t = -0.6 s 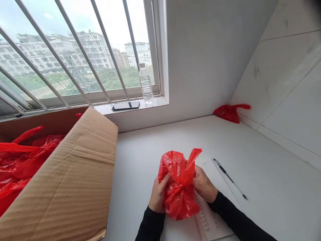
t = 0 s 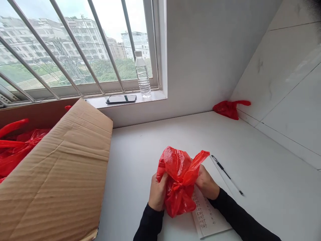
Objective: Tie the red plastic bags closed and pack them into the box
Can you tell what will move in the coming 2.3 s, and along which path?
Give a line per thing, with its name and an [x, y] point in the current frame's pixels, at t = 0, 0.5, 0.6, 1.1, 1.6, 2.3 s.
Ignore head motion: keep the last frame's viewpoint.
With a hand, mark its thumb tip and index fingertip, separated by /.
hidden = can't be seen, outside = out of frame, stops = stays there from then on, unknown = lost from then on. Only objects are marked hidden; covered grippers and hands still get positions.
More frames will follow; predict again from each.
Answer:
red plastic bag: [178, 182] [169, 170] [173, 171] [173, 170] [174, 164] [173, 164]
left hand: [169, 170]/[174, 170] [169, 171]/[168, 163] [172, 173]/[171, 165] [172, 171]/[171, 168] [178, 176]/[172, 163] [180, 179]/[169, 157]
right hand: [182, 175]/[181, 169] [183, 170]/[177, 162] [182, 172]/[178, 167] [183, 172]/[177, 162] [186, 166]/[180, 158] [185, 169]/[180, 158]

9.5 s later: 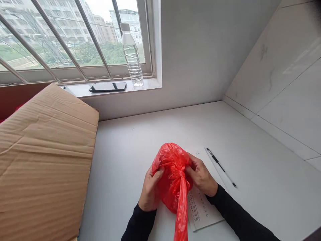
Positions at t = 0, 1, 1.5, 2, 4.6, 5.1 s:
red plastic bag: [172, 177] [173, 179] [168, 172] [162, 170] hidden hidden
left hand: [163, 167]/[167, 162] [160, 165]/[163, 165] [168, 169]/[167, 166] [158, 170]/[162, 166] unknown
right hand: [181, 164]/[178, 164] [181, 165]/[173, 161] [177, 170]/[172, 158] [176, 173]/[171, 164] unknown

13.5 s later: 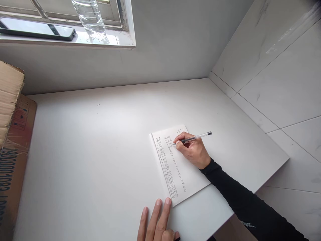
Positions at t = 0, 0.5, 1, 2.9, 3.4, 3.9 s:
black and clear pen: [193, 139] [197, 138] [212, 158] [215, 134] [211, 124] [211, 124]
right hand: [178, 143]/[175, 146] [180, 142]/[178, 144] [194, 170]/[195, 174] [215, 142]/[223, 150] [210, 159]/[208, 147] [215, 157]/[213, 144]

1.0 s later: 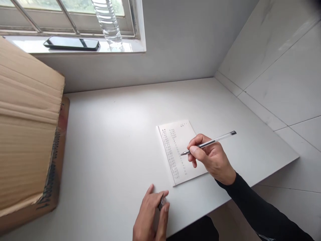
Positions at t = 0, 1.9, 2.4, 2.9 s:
black and clear pen: [209, 143] [217, 128] [213, 118] [213, 118]
right hand: [190, 147]/[190, 151] [215, 132]/[222, 140] [210, 149]/[209, 138] [215, 147]/[214, 135]

